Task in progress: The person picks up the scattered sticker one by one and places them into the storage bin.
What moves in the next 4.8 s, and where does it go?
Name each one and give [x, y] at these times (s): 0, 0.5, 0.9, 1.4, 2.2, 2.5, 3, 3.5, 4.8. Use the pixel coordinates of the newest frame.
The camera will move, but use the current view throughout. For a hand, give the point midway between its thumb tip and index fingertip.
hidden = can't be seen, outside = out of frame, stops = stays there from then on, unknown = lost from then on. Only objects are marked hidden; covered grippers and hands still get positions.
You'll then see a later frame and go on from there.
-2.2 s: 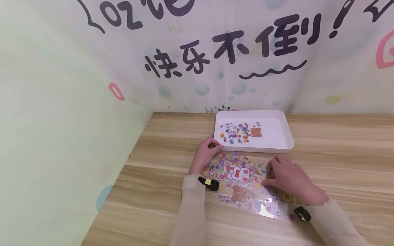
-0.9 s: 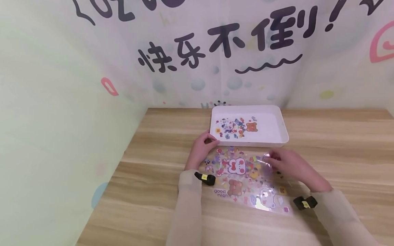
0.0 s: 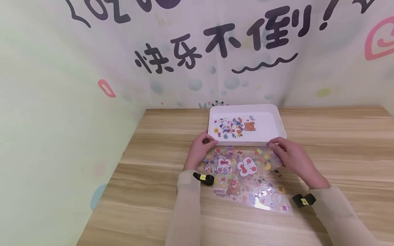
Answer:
clear sticker sheet with white bunny: [250, 165] [252, 162] [255, 148] [252, 132] [244, 122] [241, 121] [239, 127] [239, 130] [237, 126]
right hand: [268, 145] [272, 142] [278, 134] [274, 122] [267, 117] [265, 116] [263, 119] [260, 120] [259, 120]

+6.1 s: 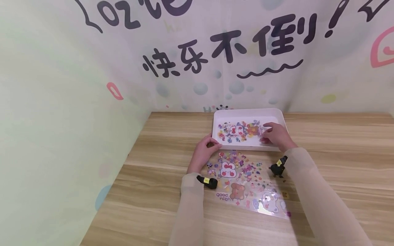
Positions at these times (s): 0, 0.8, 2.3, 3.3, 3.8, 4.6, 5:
right hand: [262, 130] [261, 132] [259, 135] [255, 133] [255, 142] [263, 151] [264, 153]

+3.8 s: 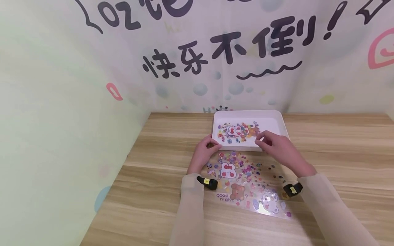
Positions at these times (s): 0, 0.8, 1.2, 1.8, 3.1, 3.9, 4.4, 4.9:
right hand: [255, 143] [263, 152] [264, 154] [258, 163] [265, 169] [264, 167] [267, 163] [270, 161]

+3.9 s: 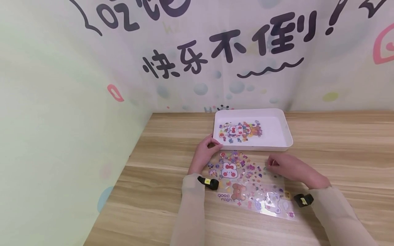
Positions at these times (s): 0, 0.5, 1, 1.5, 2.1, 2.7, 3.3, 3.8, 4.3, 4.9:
clear sheet of tiny colorful stickers: [253, 174] [255, 172] [258, 171] [259, 167] [259, 156] [259, 142] [259, 137] [256, 132] [252, 128] [250, 127]
right hand: [266, 166] [268, 163] [272, 161] [274, 157] [277, 150] [281, 143] [282, 138] [278, 135] [275, 133] [272, 130]

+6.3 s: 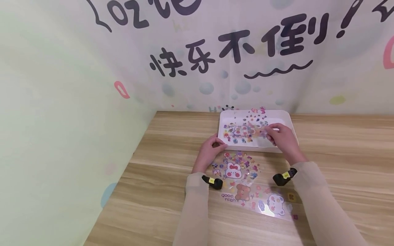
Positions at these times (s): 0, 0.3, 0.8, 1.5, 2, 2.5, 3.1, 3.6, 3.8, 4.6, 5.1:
right hand: [265, 127] [263, 126] [260, 124] [258, 125] [256, 128] [253, 133] [250, 137] stops

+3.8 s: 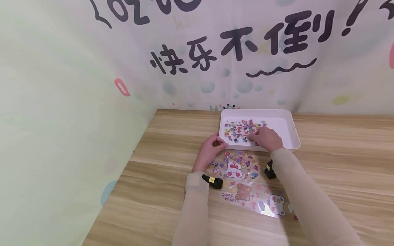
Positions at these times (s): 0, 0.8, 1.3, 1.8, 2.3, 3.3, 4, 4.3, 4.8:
right hand: [251, 140] [250, 140] [251, 138] [251, 133] [255, 136] [282, 167] [284, 183] [285, 195] [285, 198]

